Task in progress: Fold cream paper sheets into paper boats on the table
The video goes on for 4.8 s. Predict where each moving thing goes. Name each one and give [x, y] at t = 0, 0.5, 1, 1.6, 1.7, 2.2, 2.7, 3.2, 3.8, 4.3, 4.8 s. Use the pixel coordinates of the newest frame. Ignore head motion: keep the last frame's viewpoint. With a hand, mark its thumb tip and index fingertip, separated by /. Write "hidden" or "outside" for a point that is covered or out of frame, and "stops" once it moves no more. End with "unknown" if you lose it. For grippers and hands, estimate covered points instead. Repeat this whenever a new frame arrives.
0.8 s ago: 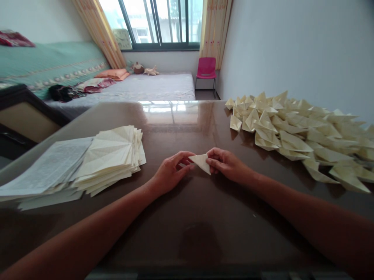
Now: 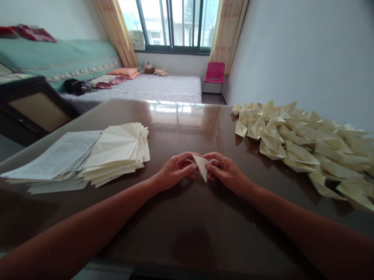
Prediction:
cream paper boat: [202, 166] [200, 167] [203, 168] [202, 167] [203, 167] [201, 169] [201, 173] stops
left hand: [200, 167]/[202, 160] [200, 169]/[202, 161] [200, 173]/[205, 166] [201, 174]/[204, 168] [203, 174]/[205, 167] [198, 171]/[199, 162] [198, 170]/[200, 168] [199, 170]/[199, 167] [197, 176]/[200, 175] [196, 180]/[197, 183] [197, 185]/[205, 184]
right hand: [205, 166]/[202, 161] [204, 168]/[201, 162] [202, 174]/[200, 163] [204, 172]/[201, 163] [204, 172]/[202, 164] [205, 171]/[200, 159] [204, 170]/[202, 167] [203, 168]/[201, 165] [208, 175]/[204, 173] [208, 179]/[206, 178] [206, 178]/[204, 178]

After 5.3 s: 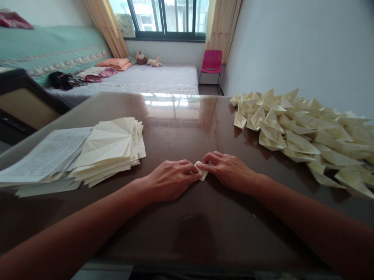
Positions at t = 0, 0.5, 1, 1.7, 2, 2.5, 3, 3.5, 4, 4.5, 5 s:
cream paper boat: [202, 170] [201, 170] [203, 171] [202, 171] [202, 171] [201, 167] [202, 167] [202, 168] [201, 167] [200, 150] [202, 158]
left hand: [194, 182]/[202, 179] [197, 185]/[200, 181] [199, 177]/[199, 172] [203, 180]/[199, 177] [202, 182]/[200, 169] [198, 169]/[198, 167] [194, 169]/[197, 169] [197, 168]/[199, 167] [196, 166]/[197, 165] [186, 148]/[184, 149] [189, 153]/[187, 153]
right hand: [211, 171]/[197, 167] [208, 175]/[197, 168] [207, 179]/[202, 167] [205, 174]/[201, 168] [204, 174]/[201, 160] [205, 167]/[202, 166] [206, 166]/[206, 171] [206, 168]/[204, 168] [208, 165]/[204, 167] [215, 146]/[215, 146] [207, 171]/[205, 149]

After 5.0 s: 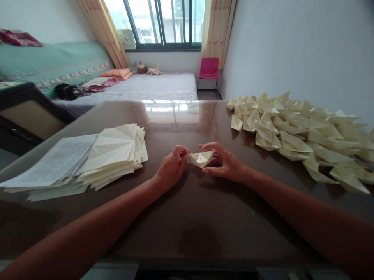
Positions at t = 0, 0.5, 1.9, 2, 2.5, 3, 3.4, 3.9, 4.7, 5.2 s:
cream paper boat: [201, 159] [198, 159] [202, 165] [202, 164] [196, 164] [187, 176] [194, 183] [215, 194] [373, 124] outside
left hand: [188, 155]/[187, 155] [186, 156]/[187, 157] [199, 168]/[191, 171] [200, 168]/[192, 170] [195, 164]/[191, 159] [192, 163]/[195, 160] [192, 167]/[193, 158] [196, 168]/[193, 171] [175, 151]/[176, 144] [114, 173]/[121, 153]
right hand: [206, 171]/[203, 151] [206, 167]/[207, 168] [204, 171]/[203, 171] [204, 169]/[204, 173] [203, 164]/[203, 167] [202, 165]/[201, 163] [213, 170]/[213, 166] [205, 167]/[205, 168] [362, 128]/[356, 125] [231, 153]/[224, 151]

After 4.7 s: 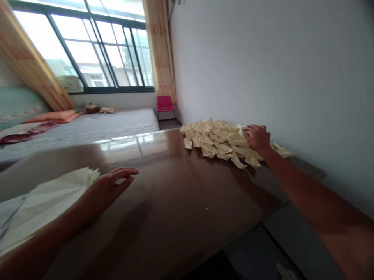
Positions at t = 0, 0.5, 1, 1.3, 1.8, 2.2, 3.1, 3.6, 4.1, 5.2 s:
creased cream paper sheet: [53, 198] [53, 198] [55, 201] [53, 200] [55, 199] [54, 201] [52, 202] [52, 202] [111, 180] [156, 181]
left hand: [134, 180]/[136, 174] [61, 230]/[70, 206] [57, 225]/[65, 211] [52, 220]/[63, 212] [49, 214]/[48, 221] [51, 224]/[57, 220] [41, 236]/[58, 222] [43, 224]/[47, 225] [110, 204]/[119, 193] [142, 187]/[143, 173]
right hand: [244, 133]/[243, 131] [183, 168]/[179, 168] [166, 186]/[161, 190] [167, 185]/[163, 189] [168, 185]/[162, 189] [168, 185]/[162, 189] [167, 188]/[163, 190] [167, 188]/[163, 190] [163, 191]/[156, 173] [166, 180]/[163, 166]

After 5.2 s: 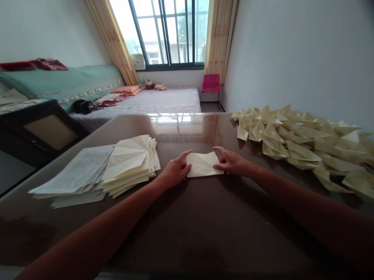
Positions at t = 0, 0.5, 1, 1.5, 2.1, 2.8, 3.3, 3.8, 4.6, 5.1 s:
creased cream paper sheet: [204, 164] [203, 165] [203, 165] [206, 164] [204, 163] [205, 163] [210, 176] [211, 175] stops
left hand: [192, 166]/[193, 152] [191, 168]/[196, 165] [194, 170]/[200, 166] [204, 184]/[209, 176] [203, 180]/[203, 175] [197, 175]/[199, 172] [197, 182]/[205, 180] [195, 183]/[205, 182] [207, 205]/[203, 203] [210, 199]/[213, 193]
right hand: [214, 167]/[212, 151] [217, 167]/[210, 163] [217, 167]/[210, 162] [221, 164]/[216, 163] [218, 178]/[217, 175] [216, 174]/[218, 176] [221, 186]/[211, 184] [224, 186]/[216, 184] [214, 169]/[204, 160] [216, 167]/[207, 162]

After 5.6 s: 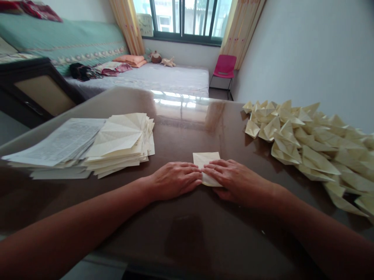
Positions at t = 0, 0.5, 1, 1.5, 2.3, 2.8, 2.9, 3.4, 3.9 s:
creased cream paper sheet: [208, 168] [208, 161] stops
left hand: [200, 184]/[204, 177] [188, 177]/[198, 174] [186, 178]/[195, 172] [194, 177]/[201, 166] [198, 194]/[208, 171] [199, 195]/[208, 171] [199, 195]/[207, 171] [195, 180]/[200, 172] [195, 177]/[198, 173]
right hand: [214, 189]/[203, 174] [214, 163]/[216, 167] [210, 158]/[214, 158] [209, 159]/[214, 159] [214, 155]/[212, 149] [198, 206]/[199, 166] [200, 207]/[203, 166] [208, 192]/[217, 169] [206, 187]/[213, 171]

